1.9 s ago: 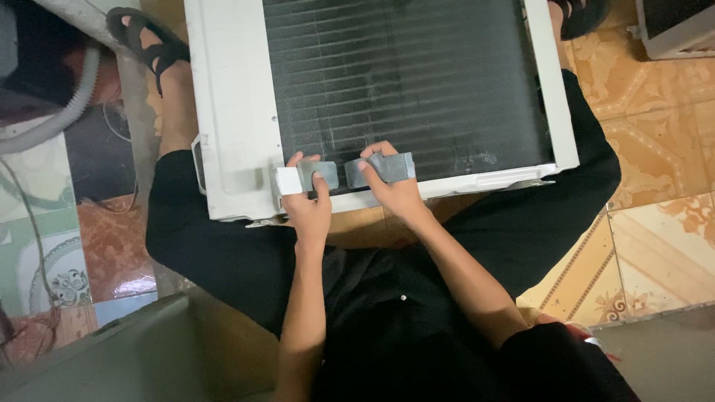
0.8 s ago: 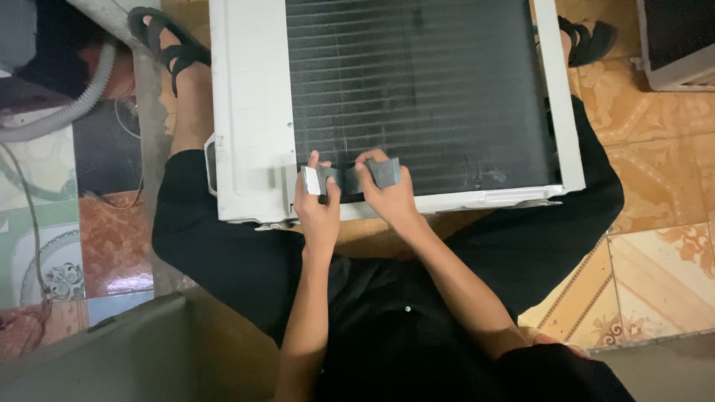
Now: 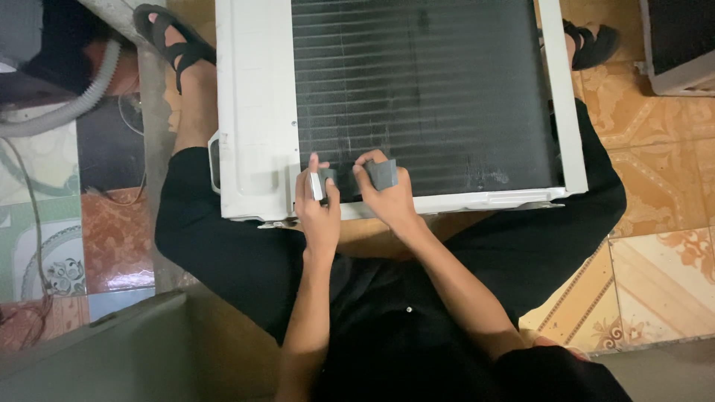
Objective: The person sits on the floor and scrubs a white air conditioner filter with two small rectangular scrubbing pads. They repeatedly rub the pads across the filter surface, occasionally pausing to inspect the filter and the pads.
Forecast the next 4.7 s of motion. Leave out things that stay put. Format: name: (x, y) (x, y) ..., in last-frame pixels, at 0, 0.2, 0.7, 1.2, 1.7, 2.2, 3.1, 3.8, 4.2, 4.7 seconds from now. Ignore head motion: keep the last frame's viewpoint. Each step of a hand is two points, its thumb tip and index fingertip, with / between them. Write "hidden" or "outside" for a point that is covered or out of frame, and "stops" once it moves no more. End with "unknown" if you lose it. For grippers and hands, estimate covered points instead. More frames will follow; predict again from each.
bent metal plate with white end: (320, 185) (311, 189) (302, 186) (293, 188) (288, 191) (289, 193) (340, 186) (445, 158) (454, 157) (466, 159)
bent dark grey metal plate: (379, 175) (375, 177) (359, 176) (353, 174) (356, 171) (356, 175) (427, 172) (537, 159) (537, 164) (531, 161)
left hand: (326, 178)/(311, 153) (319, 179)/(297, 158) (313, 180)/(293, 158) (303, 178)/(280, 160) (297, 180)/(277, 163) (296, 181)/(278, 166) (354, 175)/(332, 156) (461, 166)/(455, 141) (467, 161)/(466, 136) (480, 165)/(476, 140)
right hand: (360, 167)/(357, 168) (354, 167)/(354, 167) (341, 169)/(342, 166) (333, 167)/(332, 167) (337, 162)/(336, 162) (335, 169)/(335, 166) (402, 166)/(403, 158) (535, 153)/(539, 143) (529, 159)/(550, 152) (521, 155)/(540, 153)

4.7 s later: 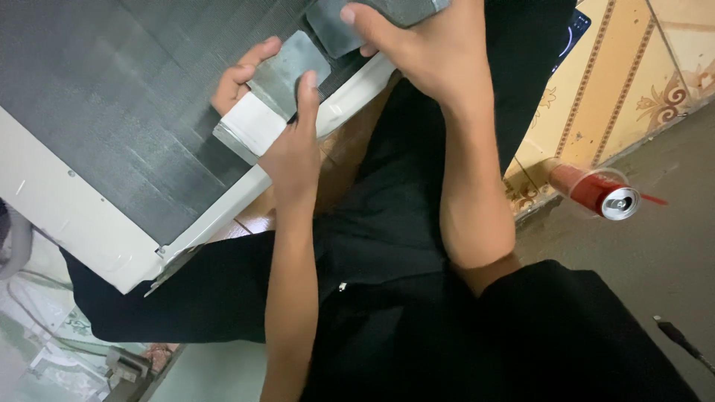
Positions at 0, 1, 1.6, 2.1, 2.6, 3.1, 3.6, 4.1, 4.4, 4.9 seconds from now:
bent metal plate with white end: (273, 97) (282, 102) (290, 99) (281, 90) (287, 73) (293, 81) (305, 93) (322, 100) (323, 96) (316, 99)
bent dark grey metal plate: (374, 13) (374, 32) (378, 33) (376, 30) (383, 35) (377, 35) (387, 33) (394, 31) (393, 32) (390, 41)
left hand: (311, 78)/(251, 68) (330, 84)/(265, 71) (342, 92)/(271, 69) (344, 101)/(238, 34) (337, 94)/(247, 18) (354, 103)/(271, 19) (363, 115)/(289, 37) (373, 116)/(310, 48) (369, 103)/(300, 45) (368, 106)/(316, 54)
right hand: (351, 18)/outside (357, 32)/(383, 14) (365, 24)/(388, 16) (358, 40)/(379, 9) (352, 48)/(357, 13) (358, 46)/(373, 21) (356, 47)/(368, 9) stops

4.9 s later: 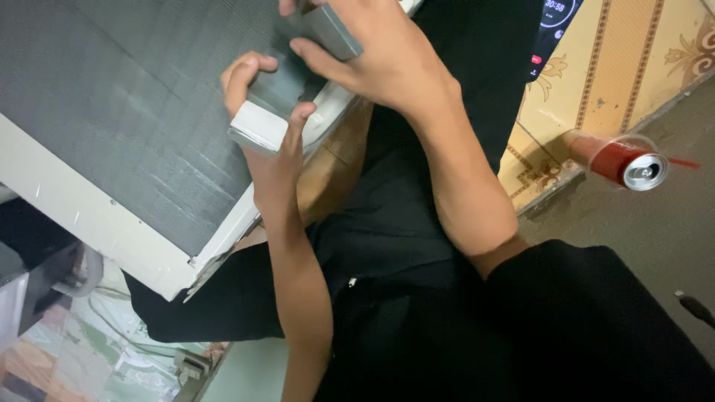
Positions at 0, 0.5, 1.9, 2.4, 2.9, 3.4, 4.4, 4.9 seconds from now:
bent metal plate with white end: (268, 106) (257, 103) (257, 106) (259, 109) (255, 105) (212, 182) (236, 170) (233, 169)
bent dark grey metal plate: (326, 33) (327, 52) (327, 61) (317, 73) (318, 46) (323, 58) (288, 75) (277, 96)
left hand: (323, 102)/(256, 63) (300, 96)/(239, 62) (305, 95)/(251, 70) (306, 100)/(256, 83) (299, 92)/(244, 68) (238, 166)/(170, 156) (243, 166)/(203, 147) (249, 163)/(201, 144)
right hand: (299, 44)/(292, 8) (307, 61)/(297, 50) (304, 59)/(300, 55) (300, 61)/(302, 61) (295, 41)/(277, 19) (297, 59)/(281, 41) (270, 96)/(260, 88) (263, 105)/(261, 102)

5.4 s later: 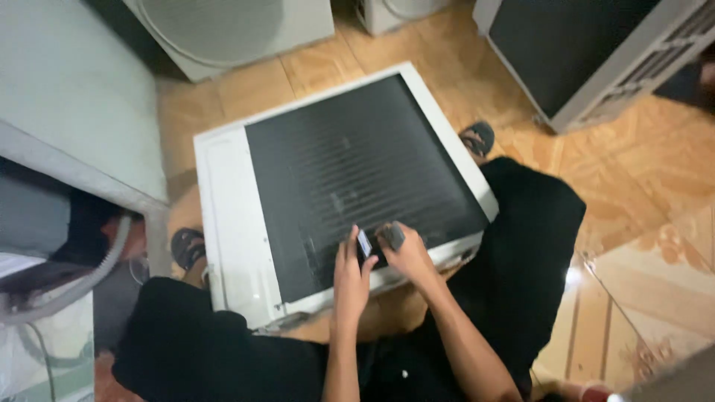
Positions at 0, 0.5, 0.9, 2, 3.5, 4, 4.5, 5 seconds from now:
bent metal plate with white end: (365, 245) (362, 243) (355, 241) (345, 250) (344, 240) (338, 240) (345, 239) (341, 265)
bent dark grey metal plate: (392, 236) (386, 238) (385, 233) (382, 238) (372, 239) (379, 232) (377, 233) (384, 251)
left hand: (377, 255)/(355, 224) (369, 254)/(359, 235) (363, 241)/(360, 236) (355, 253)/(354, 241) (349, 235)/(348, 224) (348, 239)/(345, 227) (354, 239)/(347, 226) (353, 262)/(343, 249)
right hand: (378, 242)/(380, 239) (383, 244)/(380, 237) (377, 241)/(371, 237) (376, 249)/(369, 244) (356, 245)/(352, 243) (369, 239)/(363, 237) (372, 243)/(364, 236) (371, 253)/(369, 251)

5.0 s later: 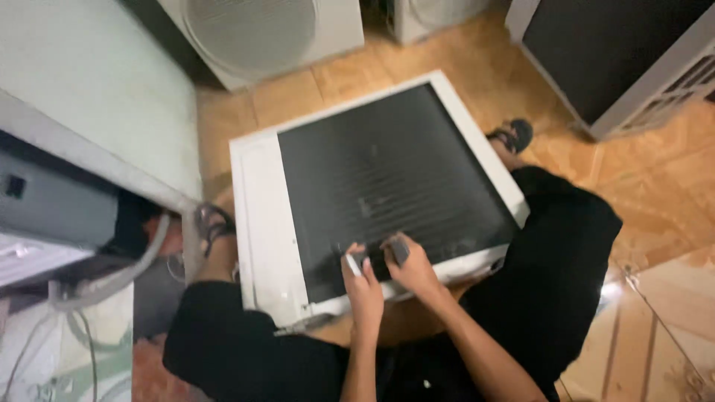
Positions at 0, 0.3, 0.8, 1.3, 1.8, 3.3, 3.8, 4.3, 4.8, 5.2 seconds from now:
bent metal plate with white end: (355, 262) (353, 263) (349, 264) (347, 264) (348, 261) (340, 265) (350, 262) (346, 265) (344, 266) (354, 263)
bent dark grey metal plate: (398, 249) (407, 245) (399, 247) (414, 241) (394, 249) (400, 248) (393, 253) (393, 251) (398, 251) (392, 253)
left hand: (366, 260)/(357, 247) (365, 257)/(357, 244) (358, 257)/(352, 244) (358, 258)/(348, 244) (356, 256)/(347, 241) (347, 260)/(344, 246) (358, 257)/(352, 243) (358, 263)/(339, 241) (359, 261)/(339, 242) (366, 261)/(346, 237)
right hand: (385, 251)/(383, 249) (387, 249)/(383, 248) (386, 250)/(381, 248) (392, 244)/(387, 242) (383, 248)/(377, 230) (391, 247)/(382, 230) (373, 273)/(373, 239) (377, 256)/(376, 227) (376, 257)/(378, 237) (376, 260)/(375, 235)

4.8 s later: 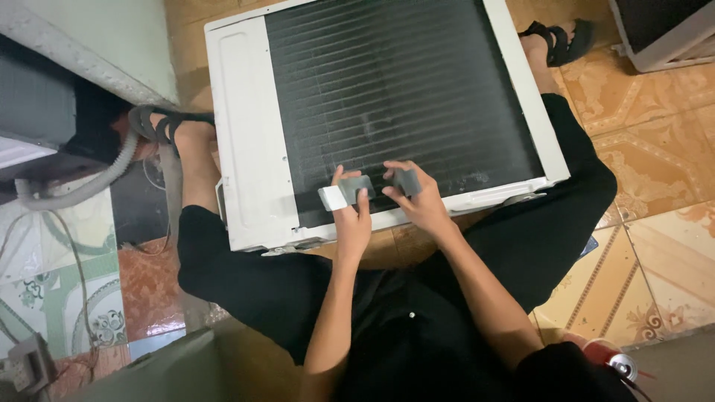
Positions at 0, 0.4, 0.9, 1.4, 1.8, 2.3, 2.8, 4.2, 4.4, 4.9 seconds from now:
bent metal plate with white end: (344, 193) (356, 190) (350, 187) (371, 185) (368, 188) (370, 188) (358, 191) (358, 193) (353, 192) (367, 192)
bent dark grey metal plate: (407, 182) (399, 183) (421, 176) (402, 179) (407, 180) (401, 185) (424, 181) (398, 192) (420, 183) (400, 187)
left hand: (361, 189)/(340, 165) (369, 190)/(349, 161) (371, 191)/(343, 164) (386, 194)/(363, 164) (384, 196)/(365, 168) (388, 198)/(368, 172) (381, 193)/(367, 172) (379, 198)/(361, 173) (376, 196)/(355, 172) (383, 199)/(365, 174)
right hand: (381, 187)/(385, 164) (380, 190)/(382, 162) (398, 177)/(395, 164) (383, 187)/(383, 168) (383, 188)/(387, 171) (386, 189)/(381, 175) (391, 185)/(393, 178) (380, 204)/(381, 185) (387, 192)/(393, 178) (382, 195)/(381, 173)

